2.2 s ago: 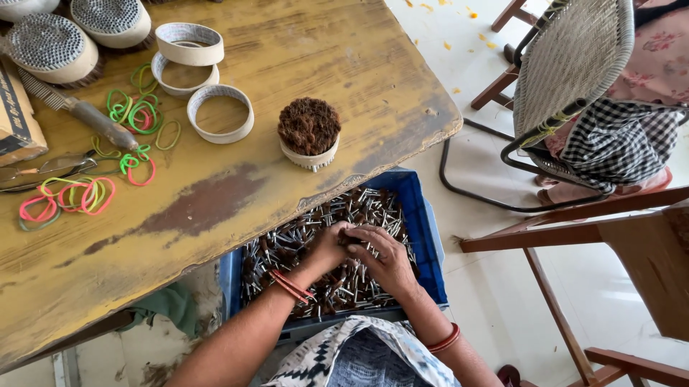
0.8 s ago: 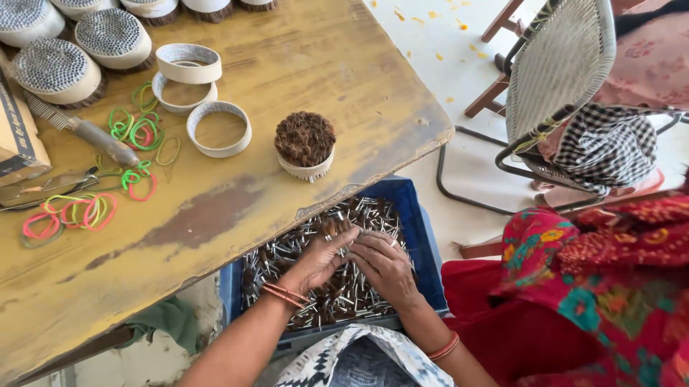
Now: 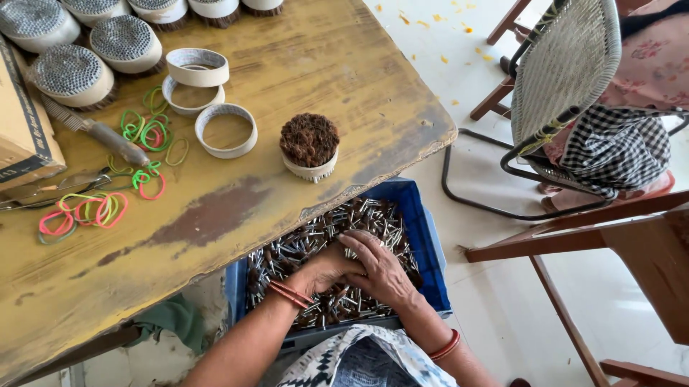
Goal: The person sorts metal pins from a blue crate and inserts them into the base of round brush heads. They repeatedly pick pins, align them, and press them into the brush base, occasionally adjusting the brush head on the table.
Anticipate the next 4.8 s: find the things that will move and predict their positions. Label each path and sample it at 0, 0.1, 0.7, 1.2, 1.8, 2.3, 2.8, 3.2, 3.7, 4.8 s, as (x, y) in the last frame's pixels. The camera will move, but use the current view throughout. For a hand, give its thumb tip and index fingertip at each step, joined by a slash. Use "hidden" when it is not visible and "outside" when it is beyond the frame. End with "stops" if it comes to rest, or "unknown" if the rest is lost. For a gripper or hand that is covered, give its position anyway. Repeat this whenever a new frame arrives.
round brown bristle bundle in a white ring: (309, 146) (309, 146) (309, 146) (309, 146) (309, 146) (328, 138) (321, 135) (319, 140) (301, 143) (319, 142)
handful of metal pins with brown bristle tips: (351, 254) (351, 251) (363, 248) (372, 235) (380, 133) (374, 126) stops
left hand: (365, 265)/(365, 246) (367, 269)/(369, 250) (370, 262)/(358, 201) (358, 233)/(360, 228) (388, 149)/(362, 87) (342, 175)/(317, 86) (338, 173)/(319, 84) (339, 181)/(324, 86) (334, 169)/(293, 74) (321, 177)/(310, 123)
right hand: (343, 278)/(346, 232) (343, 278)/(343, 234) (359, 262)/(362, 238) (374, 242)/(374, 233) (369, 245)/(369, 236) (351, 208)/(350, 200) (339, 167)/(331, 153) (341, 163)/(334, 152) (305, 194)/(311, 106) (328, 187)/(333, 106)

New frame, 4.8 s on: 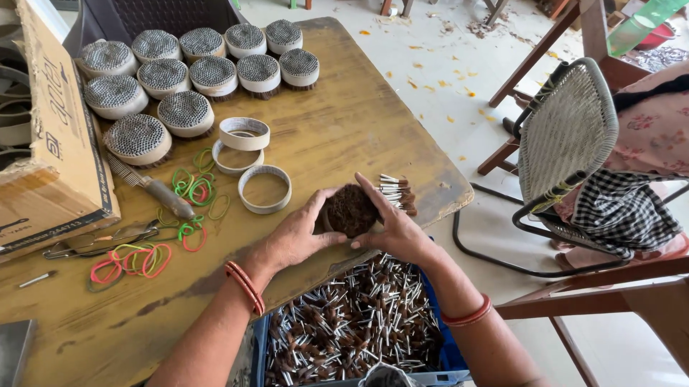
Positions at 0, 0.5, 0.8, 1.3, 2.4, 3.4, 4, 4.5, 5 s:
round brown bristle bundle in a white ring: (349, 211) (363, 221) (367, 210) (355, 208) (340, 200) (340, 205) (340, 202) (343, 204) (337, 203)
left hand: (346, 238)/(337, 189) (381, 241)/(361, 186) (388, 207)/(376, 204) (368, 205)/(364, 198) (329, 165)/(343, 169) (333, 172)/(343, 174) (328, 168)/(344, 172) (363, 204)/(357, 199) (394, 204)/(384, 173)
right hand: (352, 248)/(358, 175) (379, 231)/(380, 178) (401, 222)/(393, 179) (399, 213)/(392, 179) (387, 208)/(392, 191) (346, 217)/(348, 200) (369, 220)/(370, 210) (405, 211)/(400, 197) (412, 210)/(414, 183)

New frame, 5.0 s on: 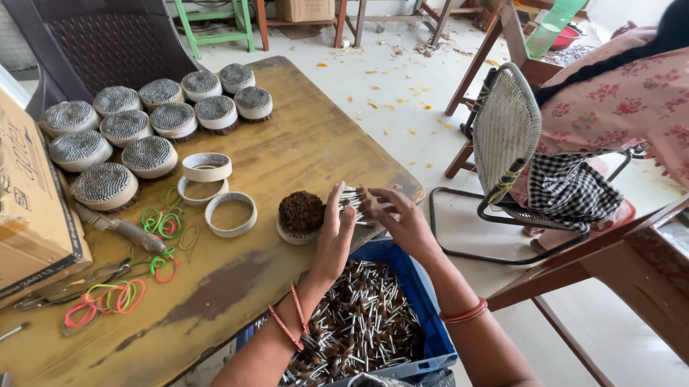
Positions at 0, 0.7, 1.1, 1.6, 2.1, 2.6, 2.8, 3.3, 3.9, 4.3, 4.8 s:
handful of metal pins with brown bristle tips: (356, 203) (355, 209) (353, 203) (356, 206) (345, 215) (352, 199) stops
left hand: (351, 209)/(342, 184) (327, 187)/(322, 170) (327, 192)/(328, 172) (371, 221)/(343, 188) (341, 216)/(338, 209) (312, 246)/(272, 178) (311, 246)/(271, 175) (316, 248)/(289, 175) (324, 252)/(296, 176) (321, 242)/(282, 172) (324, 243)/(273, 174)
right hand: (373, 214)/(371, 189) (389, 190)/(374, 175) (364, 220)/(358, 207) (371, 213)/(368, 203) (348, 221)/(343, 205) (340, 235)/(328, 234) (333, 238)/(320, 235) (328, 241)/(307, 232) (318, 233)/(307, 233) (298, 269)/(291, 197) (346, 196)/(322, 172)

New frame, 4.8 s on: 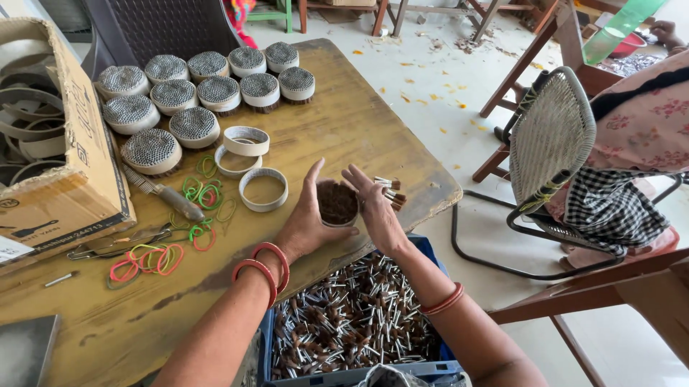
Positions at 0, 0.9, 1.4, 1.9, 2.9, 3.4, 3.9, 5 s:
round brown bristle bundle in a white ring: (337, 204) (340, 210) (336, 208) (339, 211) (342, 219) (340, 218) (337, 216) (336, 211)
left hand: (355, 232)/(312, 159) (352, 241)/(332, 185) (333, 230)/(322, 186) (334, 243)/(325, 186) (351, 250)/(350, 192) (348, 246)/(354, 194) (354, 246)/(322, 160) (336, 239)/(314, 171)
right hand: (385, 187)/(359, 162) (392, 189)/(361, 170) (348, 227)/(343, 170) (346, 246)/(341, 179) (361, 242)/(341, 216) (362, 242)/(337, 217) (338, 242)/(344, 185) (345, 228)/(350, 169)

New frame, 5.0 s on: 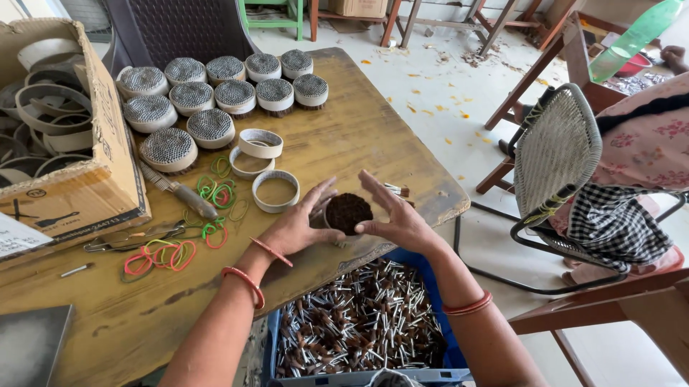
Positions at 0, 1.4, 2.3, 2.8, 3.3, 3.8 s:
round brown bristle bundle in a white ring: (347, 215) (326, 230) (324, 230) (338, 213) (332, 221) (338, 212)
left hand: (346, 243)/(326, 174) (308, 263)/(314, 206) (311, 242)/(319, 202) (322, 239)/(317, 197) (321, 251)/(322, 191) (328, 239)/(316, 203)
right hand: (356, 233)/(363, 173) (332, 262)/(320, 202) (330, 261)/(321, 199) (356, 234)/(351, 189) (337, 250)/(331, 190) (355, 233)/(348, 195)

